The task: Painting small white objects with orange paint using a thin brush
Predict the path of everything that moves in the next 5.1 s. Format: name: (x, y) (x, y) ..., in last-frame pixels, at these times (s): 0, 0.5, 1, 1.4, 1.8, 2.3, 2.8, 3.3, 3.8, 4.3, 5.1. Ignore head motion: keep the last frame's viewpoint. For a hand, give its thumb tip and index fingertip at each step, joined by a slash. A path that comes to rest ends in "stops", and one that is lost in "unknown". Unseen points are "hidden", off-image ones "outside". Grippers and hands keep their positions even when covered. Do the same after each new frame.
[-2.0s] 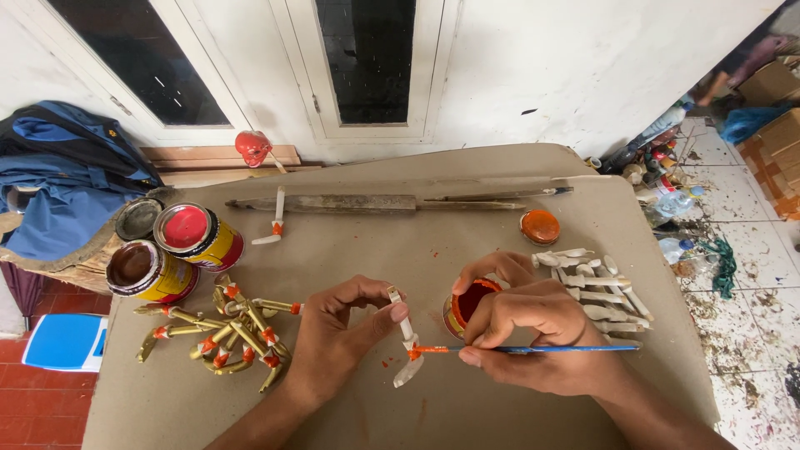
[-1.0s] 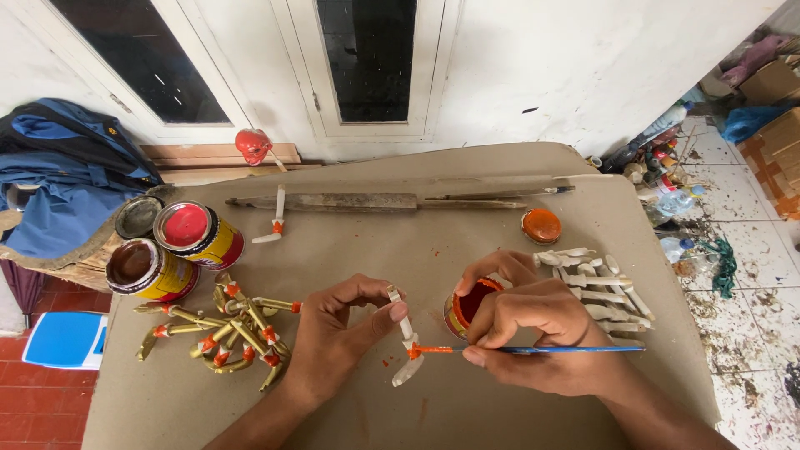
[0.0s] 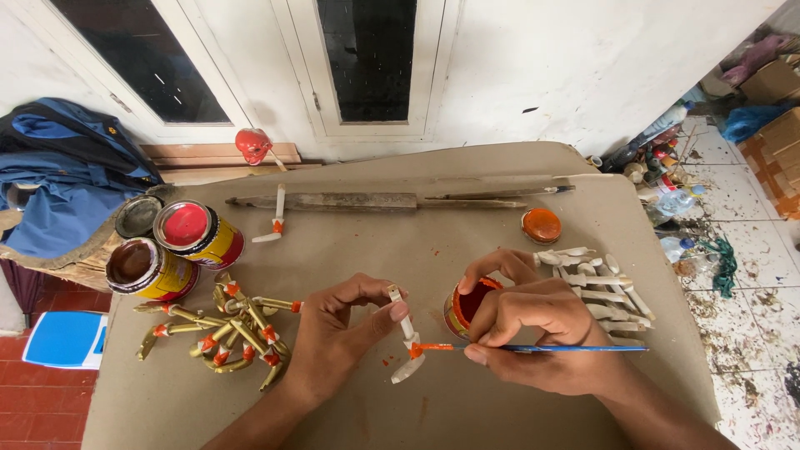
left hand: (405, 308)/(403, 306) (404, 309)/(404, 303) (404, 310)/(404, 302) (404, 309)/(403, 305) (400, 304)/(410, 303) (400, 305)/(415, 312) stops

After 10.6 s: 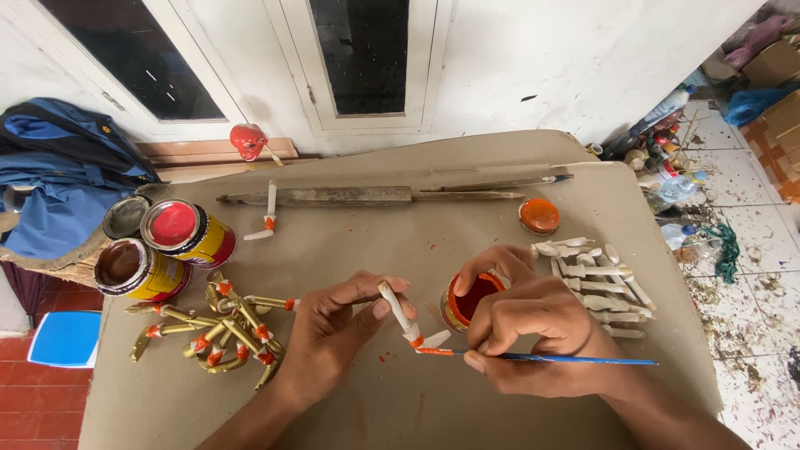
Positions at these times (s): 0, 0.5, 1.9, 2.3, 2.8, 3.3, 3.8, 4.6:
thin blue paintbrush: (538, 357) (540, 354) (547, 345) (539, 343) (529, 348) (555, 321) (529, 347) (527, 353)
left hand: (389, 302)/(408, 310) (390, 304)/(406, 307) (390, 305)/(410, 292) (391, 305)/(405, 302) (391, 303)/(405, 307) (392, 303)/(399, 305) (395, 307)/(389, 306) (395, 309)/(390, 304)
right hand: (460, 357)/(512, 354) (466, 347)/(516, 354) (473, 340)/(516, 347) (473, 353)/(507, 345) (466, 358)/(496, 350) (497, 340)/(523, 323) (471, 358)/(503, 350) (464, 357)/(501, 352)

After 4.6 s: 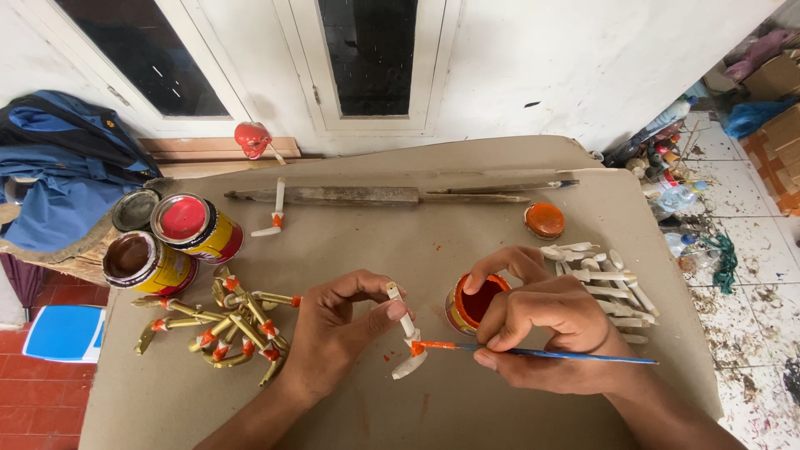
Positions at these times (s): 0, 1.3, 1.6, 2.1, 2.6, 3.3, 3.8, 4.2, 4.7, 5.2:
thin blue paintbrush: (536, 352) (540, 355) (542, 356) (544, 357) (539, 357) (541, 355) (538, 359) (536, 356) (607, 294) (580, 281)
left hand: (403, 307)/(399, 302) (405, 306)/(401, 303) (405, 307)/(401, 302) (405, 307)/(399, 304) (407, 310)/(399, 305) (409, 310)/(401, 306) (407, 310)/(399, 306) (407, 309)/(397, 304) (397, 296)/(386, 291) (398, 298)/(386, 292)
right hand: (473, 355)/(511, 350) (473, 355)/(519, 353) (477, 353)/(527, 355) (477, 355)/(526, 353) (473, 358)/(521, 356) (475, 354)/(520, 356) (474, 360)/(513, 360) (471, 357)/(516, 356) (558, 306)/(556, 286) (549, 290)/(541, 294)

